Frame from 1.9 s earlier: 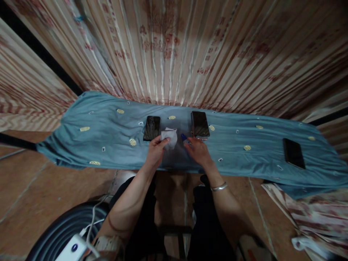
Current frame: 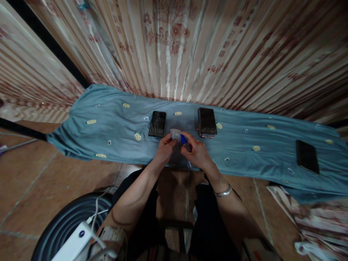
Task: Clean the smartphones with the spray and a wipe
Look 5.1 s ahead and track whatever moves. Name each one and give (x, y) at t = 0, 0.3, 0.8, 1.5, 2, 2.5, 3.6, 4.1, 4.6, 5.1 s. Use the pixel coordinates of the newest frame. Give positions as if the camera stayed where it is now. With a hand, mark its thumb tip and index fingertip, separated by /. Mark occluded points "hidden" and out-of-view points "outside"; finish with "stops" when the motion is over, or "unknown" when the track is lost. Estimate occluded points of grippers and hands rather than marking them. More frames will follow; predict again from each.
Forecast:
white wipe: (176, 135) (176, 135) (175, 136) (182, 140) (186, 137) (188, 138) (191, 134) (208, 117) (179, 135) (193, 127)
clear spray bottle with blue cap: (186, 144) (186, 146) (195, 143) hidden hidden hidden hidden (200, 153) stops
black smartphone with blue back: (158, 123) (158, 123) (158, 123) (158, 123) (158, 123) (158, 122) (170, 122) (190, 136) (187, 131) (191, 139)
left hand: (179, 142)/(180, 135) (179, 142)/(179, 136) (177, 139)/(175, 132) (172, 129)/(183, 131) (167, 132)/(163, 126) (166, 134)/(149, 118) (169, 136)/(156, 121) (186, 145)/(183, 137) (186, 145)/(183, 140) (189, 149)/(183, 136)
right hand: (182, 148)/(179, 133) (182, 148)/(178, 135) (189, 144)/(193, 132) (191, 131)/(183, 135) (189, 133)/(188, 133) (192, 132)/(189, 133) (195, 129)/(192, 130) (202, 126)/(198, 114) (182, 143)/(178, 127) (195, 134)/(193, 119)

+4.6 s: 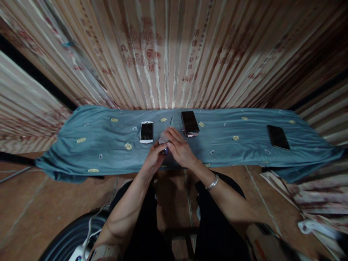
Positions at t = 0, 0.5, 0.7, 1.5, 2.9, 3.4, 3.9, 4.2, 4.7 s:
white wipe: (164, 137) (175, 129) (178, 125) (183, 125) (180, 125) (178, 125) (177, 127) (173, 131) (166, 141)
black smartphone with blue back: (169, 132) (175, 139) (177, 139) (175, 140) (174, 142) (174, 144) (173, 146) (171, 144) (168, 136)
left hand: (170, 144)/(168, 141) (175, 147)/(169, 138) (176, 150)/(169, 137) (183, 154)/(170, 132) (170, 137)/(176, 140) (173, 139)/(177, 142) (168, 140)/(177, 136) (163, 139)/(172, 134) (156, 137)/(167, 136)
right hand: (167, 144)/(162, 131) (177, 134)/(174, 122) (181, 131)/(179, 118) (182, 134)/(183, 122) (174, 139)/(176, 124) (170, 141)/(173, 123) (169, 143)/(170, 127) (164, 150)/(165, 132) (159, 162)/(158, 143)

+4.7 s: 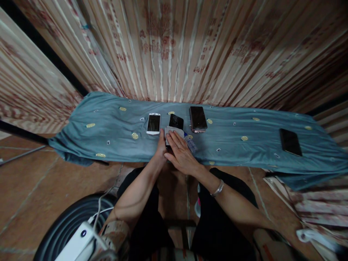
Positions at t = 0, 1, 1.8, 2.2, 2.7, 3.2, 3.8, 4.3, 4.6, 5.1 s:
white wipe: (173, 133) (170, 139) (180, 131) (186, 125) (177, 134) (178, 130) (184, 119) (187, 121) (185, 119) (179, 126)
black smartphone with blue back: (175, 128) (166, 127) (174, 130) (179, 134) (178, 128) (179, 134) (182, 141) (181, 135) (179, 134) (176, 131)
left hand: (163, 129)/(174, 128) (156, 125)/(169, 122) (167, 127)/(177, 125) (172, 130)/(182, 129) (164, 129)/(176, 128) unknown
right hand: (164, 153)/(165, 135) (165, 159)/(162, 142) (176, 147)/(176, 130) (181, 140)/(181, 125) (169, 154)/(168, 136) (173, 149)/(168, 135) (181, 131)/(179, 118) (184, 127)/(184, 115) (183, 126)/(183, 117) (179, 129)/(176, 124)

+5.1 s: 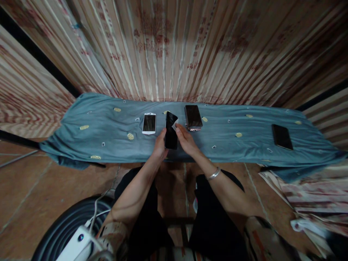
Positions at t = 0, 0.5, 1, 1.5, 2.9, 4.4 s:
white wipe: (175, 125) (172, 137) (174, 147) (169, 143) (165, 141) (181, 125)
black smartphone with blue back: (171, 130) (166, 129) (164, 130) (164, 130) (166, 126) (177, 138)
left hand: (166, 128)/(171, 129) (158, 125)/(163, 125) (156, 124)/(165, 124) (157, 126)/(169, 124) (163, 126)/(167, 130) (176, 132)/(180, 132)
right hand: (174, 128)/(172, 124) (172, 136)/(167, 133) (178, 147)/(167, 140) (173, 145)/(169, 141) (166, 142)/(162, 133) (182, 124)/(178, 120)

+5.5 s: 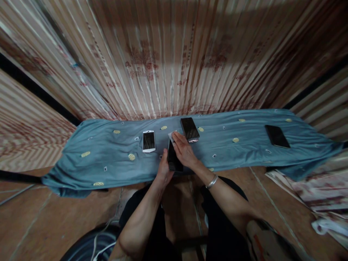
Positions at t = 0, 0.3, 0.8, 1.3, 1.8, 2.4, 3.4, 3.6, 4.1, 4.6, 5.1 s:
white wipe: (171, 136) (167, 140) (163, 146) (173, 135) (172, 137) (178, 139) (168, 154) (166, 159) (166, 160) (166, 159) (161, 159)
black smartphone with blue back: (173, 154) (171, 154) (168, 145) (174, 155) (174, 154) (173, 150) (162, 146) (159, 147) (159, 146) (159, 146) (160, 143)
left hand: (166, 148)/(175, 147) (161, 146)/(171, 144) (154, 144)/(166, 147) (164, 145)/(177, 145) (168, 147)/(178, 147) (171, 147)/(174, 146) (155, 145)/(161, 143) (152, 145)/(159, 141) (152, 145)/(162, 141) (154, 146)/(163, 143) (158, 145)/(156, 138)
right hand: (173, 144)/(169, 134) (171, 150)/(162, 141) (166, 160)/(154, 156) (176, 144)/(167, 139) (177, 141)/(169, 133) (178, 139)/(175, 132) (168, 155)/(165, 148) (168, 159)/(162, 155) (169, 161)/(163, 157) (168, 160)/(165, 156) (162, 161)/(160, 156)

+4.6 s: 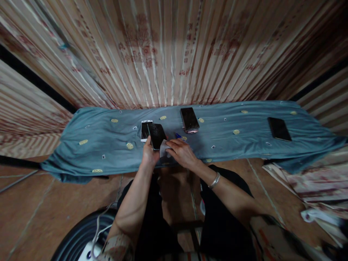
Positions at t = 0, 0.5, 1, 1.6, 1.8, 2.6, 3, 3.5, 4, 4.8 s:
white wipe: (164, 149) (159, 148) (163, 146) (169, 136) (169, 135) (175, 131) (175, 132) (171, 138) (166, 150) (165, 147)
black smartphone with blue back: (157, 136) (158, 133) (163, 132) (173, 143) (173, 143) (172, 141) (170, 140) (167, 138) (162, 137) (171, 135)
left hand: (152, 135)/(161, 132) (156, 135)/(154, 127) (163, 137)/(159, 128) (166, 136)/(171, 134) (166, 137)/(172, 134) (164, 136)/(172, 136) (162, 135)/(171, 135) (159, 135)/(165, 133) (155, 134)/(163, 135) (157, 136)/(168, 136)
right hand: (166, 150)/(163, 146) (160, 151)/(158, 145) (163, 144)/(161, 137) (169, 135)/(168, 129) (169, 135)/(167, 128) (176, 130)/(173, 127) (176, 132)/(171, 129) (174, 141)/(166, 134) (171, 151)/(162, 145) (171, 149)/(160, 141)

